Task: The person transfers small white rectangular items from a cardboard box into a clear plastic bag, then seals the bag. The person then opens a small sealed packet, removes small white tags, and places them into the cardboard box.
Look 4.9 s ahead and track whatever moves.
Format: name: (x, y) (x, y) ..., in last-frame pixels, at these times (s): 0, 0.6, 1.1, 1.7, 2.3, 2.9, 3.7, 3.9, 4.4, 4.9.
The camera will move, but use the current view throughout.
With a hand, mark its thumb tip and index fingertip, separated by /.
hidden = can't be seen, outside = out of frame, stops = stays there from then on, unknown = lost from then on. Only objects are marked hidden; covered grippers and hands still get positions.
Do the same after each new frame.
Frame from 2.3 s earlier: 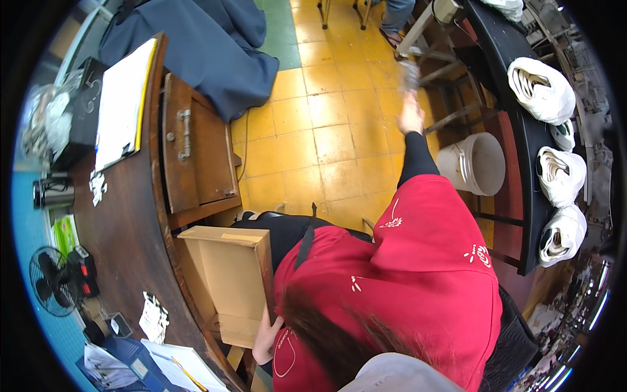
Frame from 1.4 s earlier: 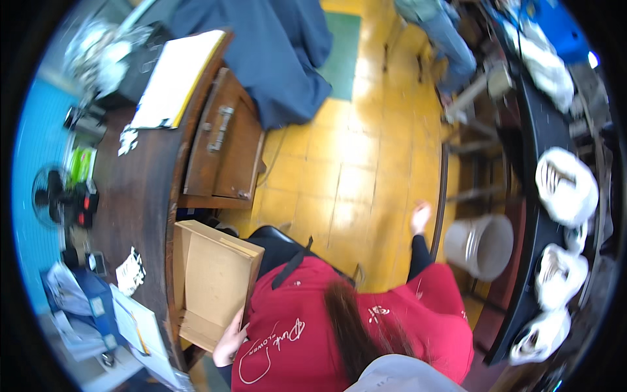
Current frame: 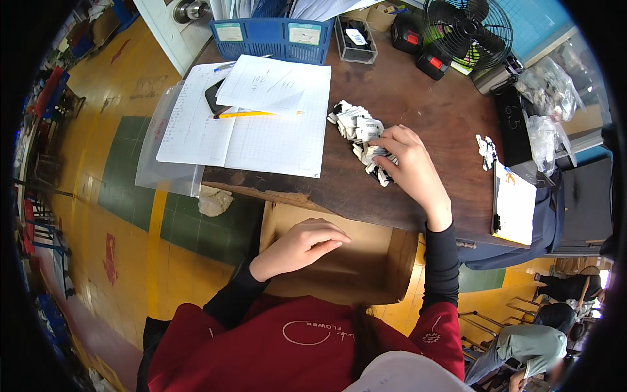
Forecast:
handful of small white tags: (377, 149) (391, 173) (392, 177) (349, 241) (331, 245) (327, 245) (325, 247) (318, 242) (330, 252) (323, 245)
left hand: (339, 244)/(346, 241) (333, 245)/(340, 242) (366, 219)/(374, 214) (356, 236)/(368, 217) (337, 248)/(345, 240) (336, 250)/(339, 241) (338, 251)/(340, 246) (335, 250)/(337, 244) (338, 257)/(344, 251) (337, 254)/(336, 246)
right hand: (382, 159)/(377, 141) (393, 181)/(395, 167) (390, 186)/(394, 172) (343, 250)/(353, 231) (343, 254)/(352, 245) (346, 259)/(348, 251) (352, 251)/(351, 248) (360, 252)/(358, 245) (350, 251)/(351, 248) (362, 251)/(360, 249)

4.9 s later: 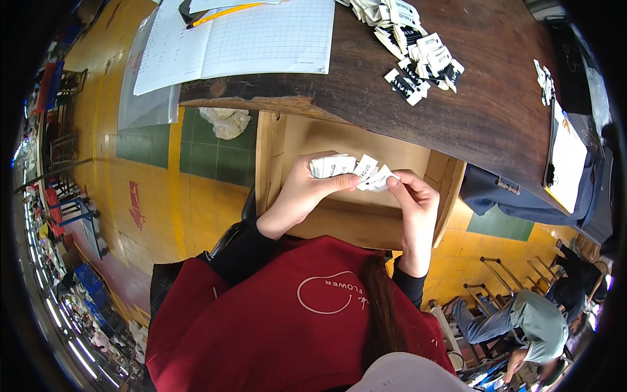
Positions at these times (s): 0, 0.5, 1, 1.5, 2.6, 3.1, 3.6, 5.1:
handful of small white tags: (340, 169) (325, 160) (326, 160) (317, 153) (304, 151) (243, 137) (260, 149) (334, 168)
left hand: (357, 182)/(357, 170) (343, 170)/(344, 160) (340, 171)/(344, 161) (332, 163)/(336, 155) (318, 158)/(324, 150) (259, 146)/(262, 131) (277, 156)/(281, 143) (347, 175)/(356, 166)
right hand: (390, 179)/(389, 175) (371, 190)/(372, 181) (398, 183)/(400, 170) (369, 170)/(377, 160) (367, 168)/(367, 140) (371, 171)/(375, 151) (388, 173)/(393, 166) (375, 177)/(374, 172)

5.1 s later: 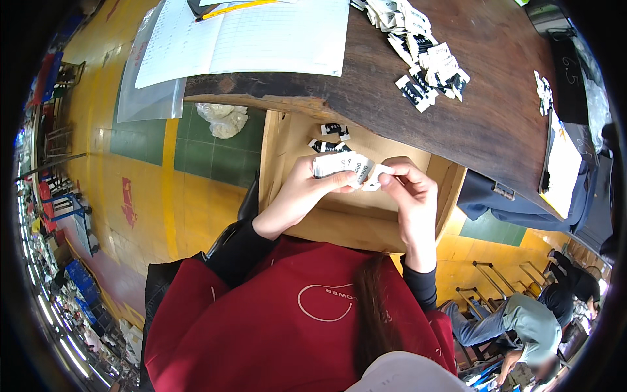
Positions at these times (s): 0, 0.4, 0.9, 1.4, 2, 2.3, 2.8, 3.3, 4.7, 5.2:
left hand: (353, 172)/(361, 165) (353, 171)/(358, 159) (351, 170)/(351, 154) (347, 165)/(348, 154) (348, 167)/(356, 153) (345, 164)/(353, 156) (351, 176)/(355, 170) (352, 172)/(348, 160) (353, 170)/(368, 165) (358, 179)/(366, 169)
right hand: (380, 176)/(379, 170) (372, 170)/(370, 164) (373, 171)/(375, 163) (376, 170)/(375, 157) (378, 170)/(376, 166) (381, 174)/(388, 153) (371, 174)/(370, 170) (371, 175)/(371, 174) (375, 174)/(378, 165) (367, 178)/(374, 163)

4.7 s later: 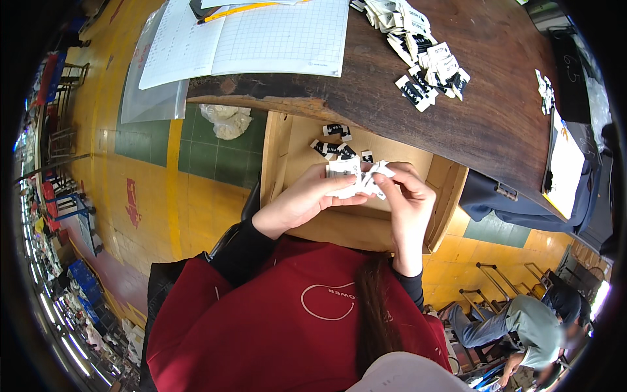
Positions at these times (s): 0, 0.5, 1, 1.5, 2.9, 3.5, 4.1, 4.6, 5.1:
handful of small white tags: (348, 176) (350, 176) (337, 166) (341, 173) (348, 180) (342, 171) (343, 170) (339, 168) (340, 166)
left hand: (354, 175)/(370, 169) (359, 184)/(367, 174) (354, 177)/(357, 166) (354, 175)/(367, 166) (361, 190)/(368, 182) (354, 174)/(361, 167) (359, 179)/(361, 160) (353, 174)/(366, 160) (356, 174)/(367, 159)
right hand: (377, 178)/(380, 170) (369, 183)/(375, 168) (388, 179)/(386, 170) (387, 176)/(386, 170) (365, 180)/(368, 173) (385, 183)/(388, 175) (390, 181)/(399, 162) (390, 180)/(389, 176) (393, 180)/(389, 174)

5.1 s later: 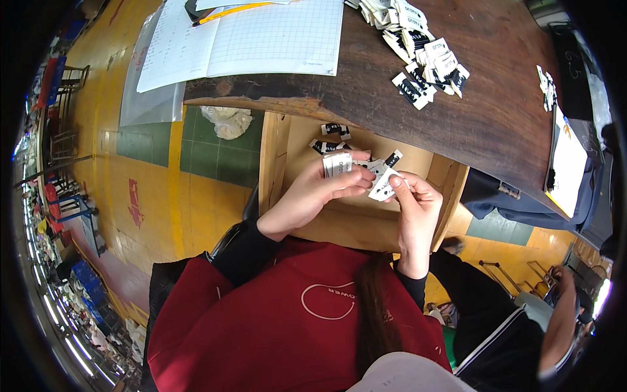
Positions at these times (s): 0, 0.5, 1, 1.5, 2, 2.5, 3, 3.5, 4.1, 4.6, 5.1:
handful of small white tags: (338, 166) (331, 158) (347, 166) (351, 177) (341, 170) (350, 175) (354, 179) (347, 174) (354, 176) (347, 174) (341, 170)
left hand: (354, 174)/(366, 158) (342, 162)/(356, 152) (356, 170)/(368, 165) (363, 188)/(366, 178) (358, 182)/(362, 156) (360, 185)/(372, 160) (366, 195)/(377, 166) (360, 183)/(367, 168) (359, 179)/(370, 164) (362, 185)/(365, 170) (356, 181)/(362, 156)
right hand: (392, 179)/(388, 173) (403, 183)/(406, 170) (396, 187)/(398, 164) (379, 187)/(379, 174) (391, 182)/(396, 167) (384, 181)/(386, 176) (361, 186)/(368, 178) (372, 183)/(375, 178) (370, 183)/(380, 167) (367, 181)/(370, 180) (384, 177)/(393, 166)

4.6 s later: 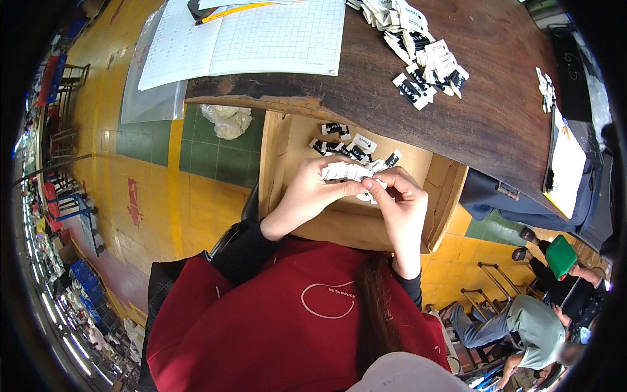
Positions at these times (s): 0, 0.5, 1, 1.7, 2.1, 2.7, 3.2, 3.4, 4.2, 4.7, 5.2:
handful of small white tags: (347, 173) (341, 169) (342, 180) (355, 184) (349, 175) (342, 175) hidden hidden hidden hidden hidden
white printed tag: hidden hidden hidden hidden hidden hidden hidden hidden (414, 111) (414, 111) (402, 139)
black and white tag: hidden hidden hidden hidden hidden (419, 85) (419, 85) (419, 85) (419, 85) (419, 85) (403, 110)
left hand: (362, 185)/(365, 170) (356, 181)/(361, 156) (358, 186)/(371, 166) (357, 184)/(371, 162) (359, 184)/(366, 155) (353, 189)/(350, 133) (356, 149)/(369, 117) (401, 147)/(423, 118) (345, 174)/(348, 155) (337, 188)/(342, 158) (330, 162)/(336, 145)
right hand: (367, 181)/(370, 179) (384, 177)/(393, 166) (379, 182)/(382, 176) (373, 184)/(374, 183) (381, 182)/(386, 168) (378, 186)/(387, 164) (390, 185)/(394, 169) (395, 184)/(404, 164) (416, 170)/(415, 162) (404, 136)/(421, 101) (407, 147)/(405, 123)

